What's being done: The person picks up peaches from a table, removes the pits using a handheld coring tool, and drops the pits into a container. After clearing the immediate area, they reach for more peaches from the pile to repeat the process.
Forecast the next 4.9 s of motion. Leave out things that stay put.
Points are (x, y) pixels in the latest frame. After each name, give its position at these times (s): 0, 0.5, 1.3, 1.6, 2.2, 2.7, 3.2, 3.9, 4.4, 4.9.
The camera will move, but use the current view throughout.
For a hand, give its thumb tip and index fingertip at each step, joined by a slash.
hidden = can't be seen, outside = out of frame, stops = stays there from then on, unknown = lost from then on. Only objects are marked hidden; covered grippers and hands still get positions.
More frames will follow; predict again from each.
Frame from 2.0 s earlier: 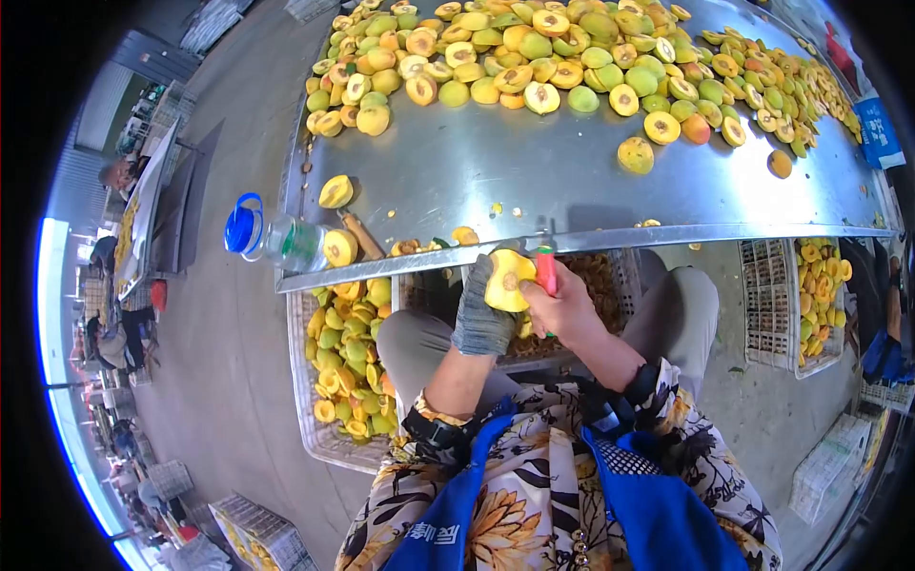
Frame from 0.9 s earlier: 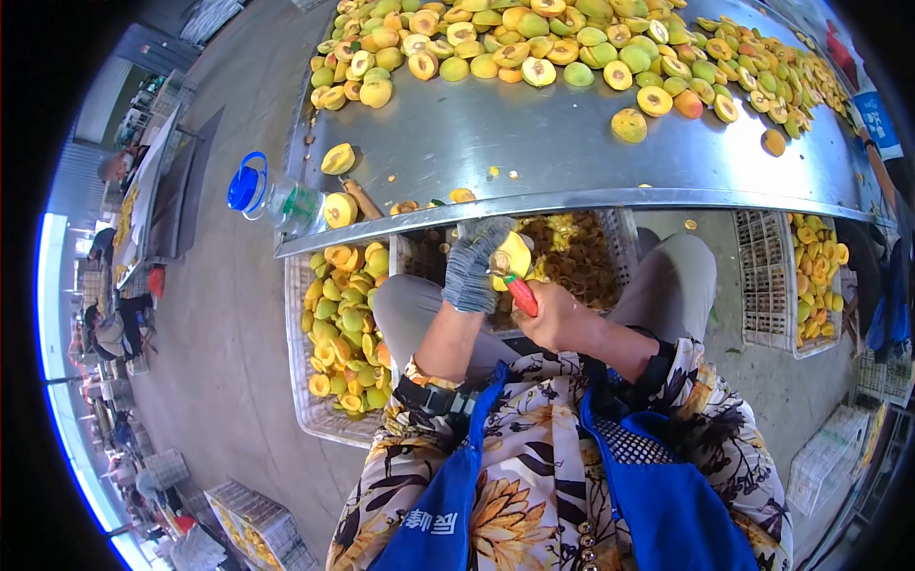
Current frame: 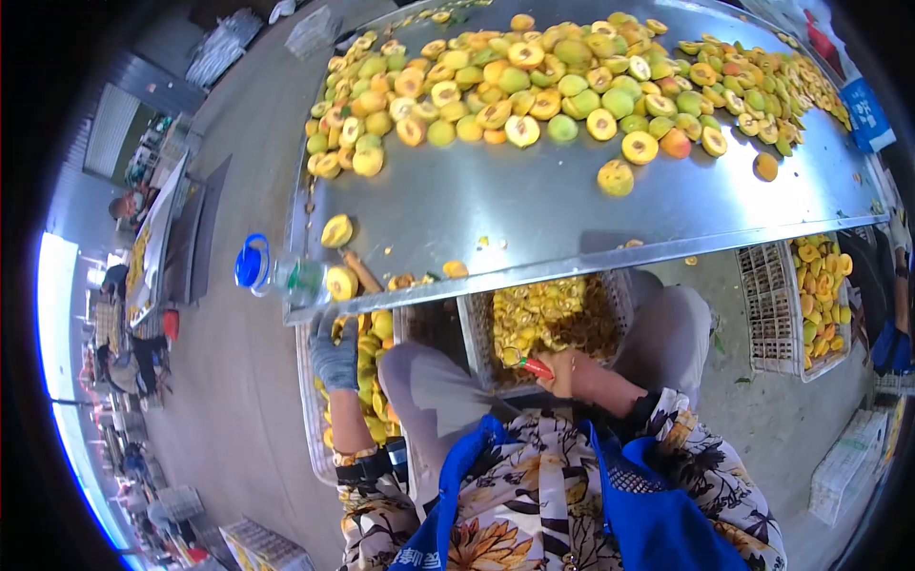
red-handled coring tool: (536, 367) (544, 354) hidden hidden hidden hidden hidden (547, 331) (537, 341) (553, 326)
large blushed peach half: hidden hidden hidden hidden hidden hidden hidden (417, 191) (448, 190) (464, 280)
red and green peach half: (675, 143) (675, 143) (675, 143) (675, 143) (680, 145) (692, 132) (636, 166) stops
oval peach half with pit: (713, 141) (713, 141) (713, 141) (713, 141) (713, 141) (713, 141) (663, 193) (661, 185) stops
heap of yellow-green peach halves: (479, 103) (519, 97) (527, 137) (584, 104) (585, 135) (599, 171) (544, 189) (484, 206) (475, 210) (475, 210)
left hand: (357, 319)/(338, 310) (546, 83)/(527, 52) (536, 162)/(531, 151) (623, 68)/(613, 43) (611, 104)/(600, 89) (653, 120)/(645, 102) (618, 155)/(609, 140) (396, 141)/(382, 136) (444, 198)/(430, 164) (412, 257)/(459, 247)
right hand: (541, 380)/(546, 366) (546, 360)/(551, 352) (552, 339)/(550, 342) (564, 338)/(562, 337) (579, 325)/(575, 322) (589, 327)/(586, 326) (576, 325)/(579, 326) (541, 332)/(552, 328) (530, 362)/(541, 334) (530, 351)/(545, 308)

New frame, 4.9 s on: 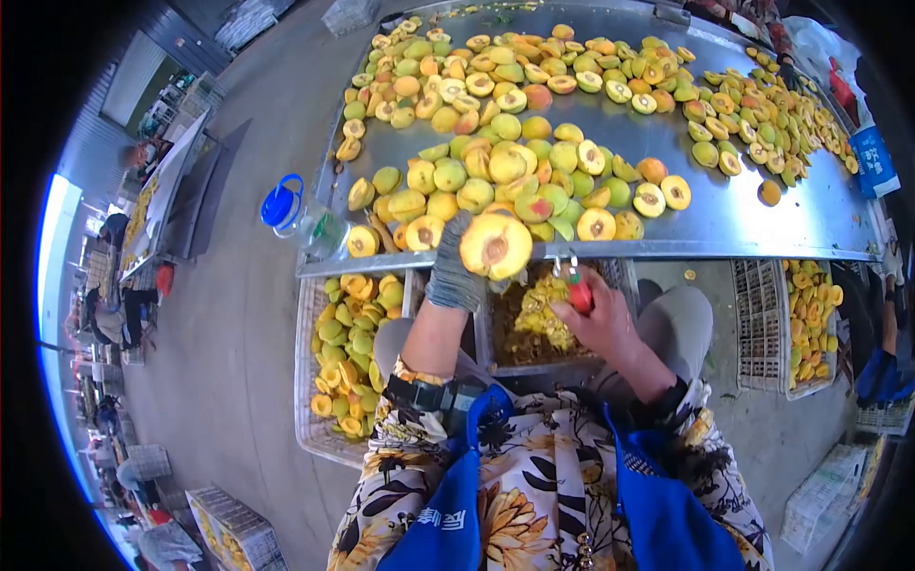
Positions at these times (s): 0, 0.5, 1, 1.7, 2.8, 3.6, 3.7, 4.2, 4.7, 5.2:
red-handled coring tool: (578, 290) (562, 307) (559, 324) (548, 327) (561, 308) (572, 301) (590, 283) (544, 311) (552, 314) (542, 335)
large blushed peach half: (495, 246) (520, 296) (525, 288) (535, 290) (526, 283) (538, 317) (550, 290) (507, 282) (537, 284) (522, 308)
left hand: (458, 209)/(500, 210) (499, 277)/(522, 270) (496, 275)/(513, 263) (524, 271)/(525, 261) (505, 259)/(518, 258) (524, 256)/(552, 278) (513, 261)/(538, 261) (479, 261)/(497, 257) (521, 275)/(521, 256) (540, 287)/(545, 288)
right hand: (555, 309)/(572, 274) (542, 330)/(564, 299) (550, 342)/(563, 318) (544, 343)/(554, 325) (543, 324)/(560, 298) (549, 325)/(560, 300) (558, 300)/(566, 295) (534, 327)/(546, 300) (547, 331)/(560, 309) (541, 352)/(544, 333)

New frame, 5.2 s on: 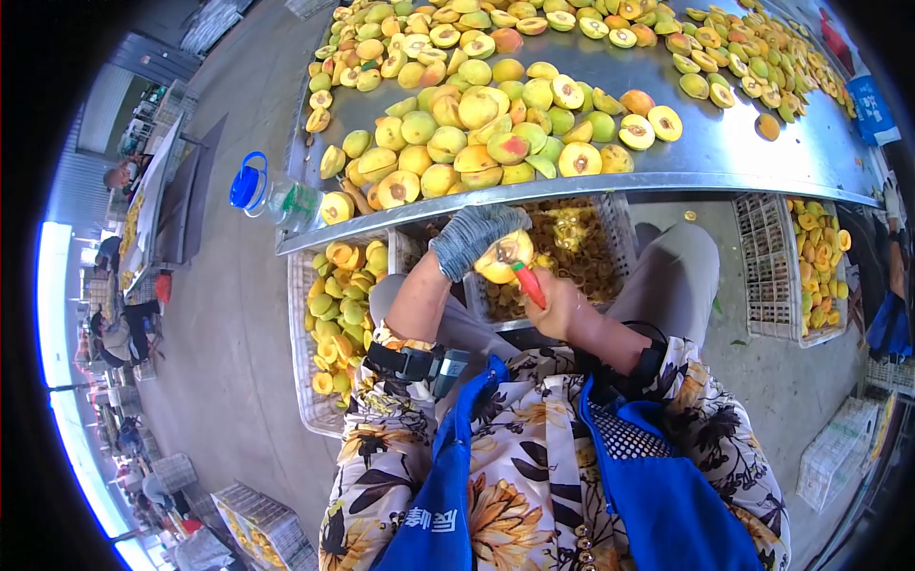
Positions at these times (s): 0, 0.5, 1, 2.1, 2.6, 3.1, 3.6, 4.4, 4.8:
red-handled coring tool: (528, 283) (525, 278) (512, 285) (494, 288) (482, 293) (475, 294) (469, 294) (482, 298) (513, 283)
large blushed peach half: (505, 256) (511, 251) (502, 256) (484, 251) (478, 256) (468, 257) (462, 260) (361, 298) hidden
left hand: (518, 228)/(525, 230) (492, 220)/(493, 206) (489, 225)/(494, 215) (470, 226)/(460, 212) (466, 225)/(466, 216) (450, 226)/(455, 219) (447, 232)/(452, 222) (342, 279)/(349, 274) (359, 220)/(335, 207)
right hand: (529, 301)/(530, 280) (521, 307)/(524, 291) (509, 310)/(511, 304) (490, 316)/(490, 306) (477, 322)/(476, 309) (473, 317)/(470, 307) (468, 320)/(465, 310) (484, 325)/(482, 314) (509, 302)/(523, 290)

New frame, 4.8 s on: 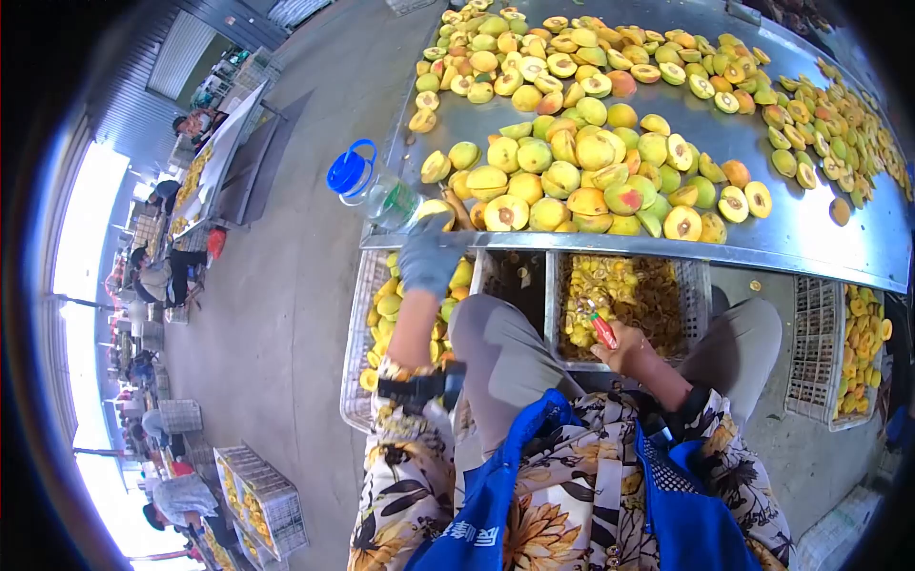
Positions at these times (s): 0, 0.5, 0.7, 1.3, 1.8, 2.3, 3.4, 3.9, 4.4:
red-handled coring tool: (602, 330) (598, 297) (579, 267) (592, 281) (600, 317) (592, 316) (573, 329) (572, 325) (621, 335)
yellow peach half with pit: (506, 214) (513, 216) (503, 198) (562, 264) (589, 277) (572, 291) (568, 294) (565, 286) hidden
left hand: (469, 238)/(443, 218) (515, 222)/(495, 199) (507, 202)/(487, 187) (535, 238)/(555, 231) (560, 251)/(572, 242) (568, 254)/(583, 249) (558, 264)/(568, 266) (534, 248)/(561, 250) (434, 283)/(416, 277)
right hand: (596, 348)/(609, 338) (589, 317)/(601, 301) (565, 284)/(582, 254) (572, 297)/(588, 276) (592, 336)/(603, 316) (590, 338)/(588, 325) (566, 373)/(555, 362) (567, 365)/(554, 355) (629, 347)/(631, 336)

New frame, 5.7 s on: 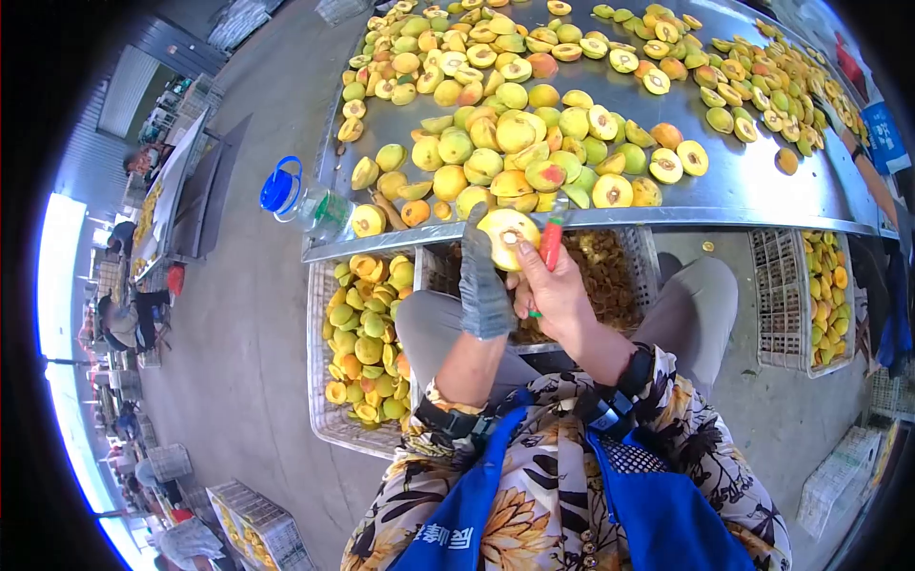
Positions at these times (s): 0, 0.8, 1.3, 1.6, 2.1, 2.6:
red-handled coring tool: (550, 240) (557, 283) (581, 255) (554, 252) (552, 281) (551, 294)
large yellow peach half: (508, 238) (524, 258) (541, 282) (514, 235) (532, 244) (537, 259)
left hand: (472, 233)/(500, 220) (489, 232)/(511, 220) (499, 203)/(551, 223) (483, 218)/(500, 208) (496, 221)/(518, 212) (524, 212)/(543, 220)
right hand: (519, 249)/(517, 247) (542, 300)/(557, 284) (550, 284)/(551, 260) (529, 264)/(533, 269) (543, 299)/(558, 287) (555, 307)/(558, 296)

